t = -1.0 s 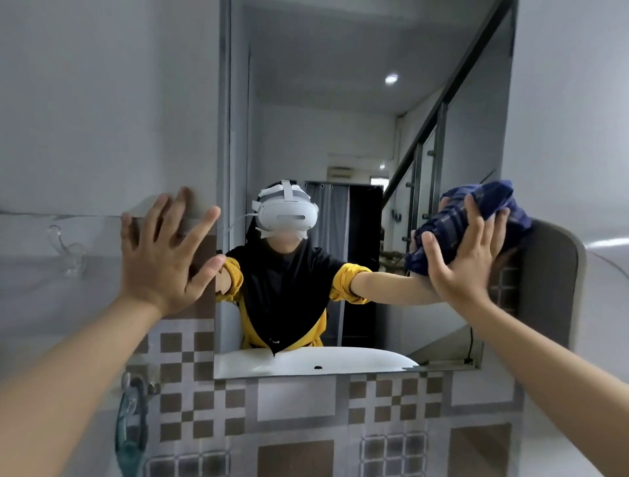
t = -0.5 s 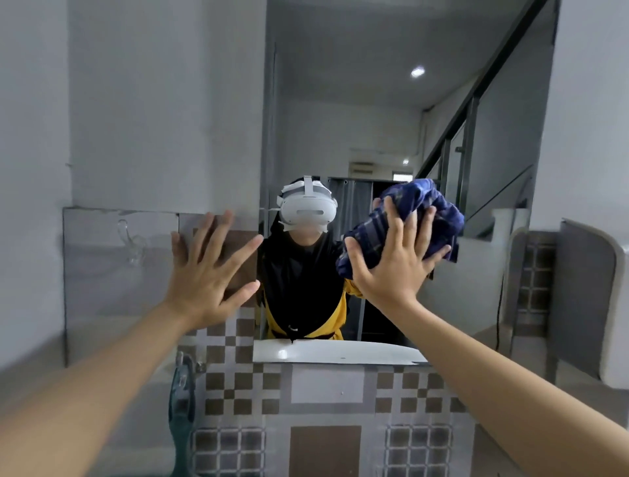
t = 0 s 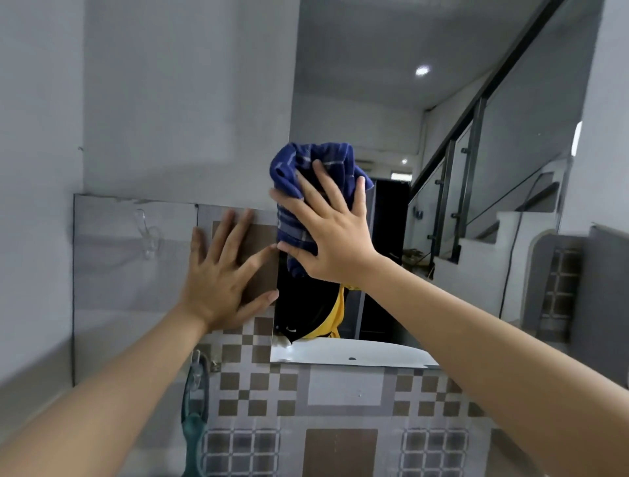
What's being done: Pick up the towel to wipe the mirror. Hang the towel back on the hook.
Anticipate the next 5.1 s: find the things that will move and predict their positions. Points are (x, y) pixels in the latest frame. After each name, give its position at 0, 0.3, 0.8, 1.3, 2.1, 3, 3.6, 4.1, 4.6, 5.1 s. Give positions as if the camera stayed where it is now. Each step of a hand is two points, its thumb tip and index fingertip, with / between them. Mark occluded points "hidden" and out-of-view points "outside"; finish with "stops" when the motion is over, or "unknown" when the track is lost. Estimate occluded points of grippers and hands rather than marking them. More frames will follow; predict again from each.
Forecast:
blue plaid towel: (314, 192) (334, 220) (494, 250) (480, 280) (325, 244) (487, 304) (428, 358) (300, 365) (226, 466) outside
left hand: (277, 283)/(274, 232) (278, 291)/(275, 236) (280, 296)/(275, 237) (287, 304)/(278, 246) (275, 330)/(264, 268) (274, 339)/(272, 277) (275, 338)/(274, 275) (264, 320)/(275, 274) (206, 372)/(213, 392) (230, 410)/(249, 401)
right hand: (281, 240)/(277, 187) (316, 275)/(300, 226) (457, 278)/(473, 233) (430, 294)/(467, 257) (288, 286)/(289, 235) (451, 325)/(478, 286) (391, 358)/(441, 335) (258, 407)/(282, 348) (245, 409)/(255, 388) outside/(245, 475)

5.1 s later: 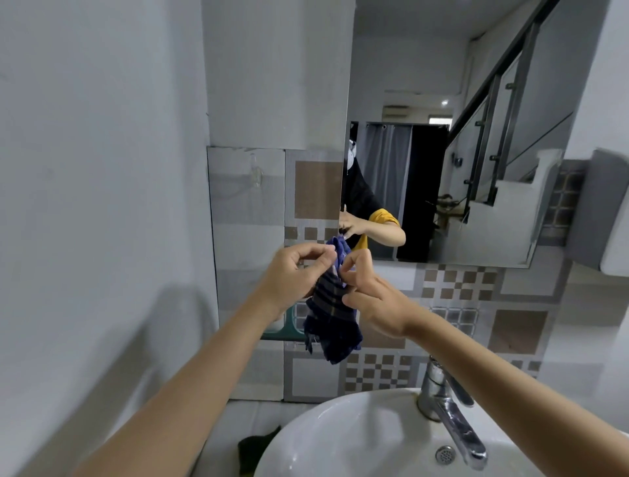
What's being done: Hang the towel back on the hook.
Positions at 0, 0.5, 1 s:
blue plaid towel: (332, 307) (314, 274) (261, 198)
left hand: (334, 251)/(341, 250) (299, 241)/(314, 224) (244, 166)/(249, 152)
right hand: (345, 296)/(345, 277) (335, 240)/(325, 228) (273, 158)/(262, 143)

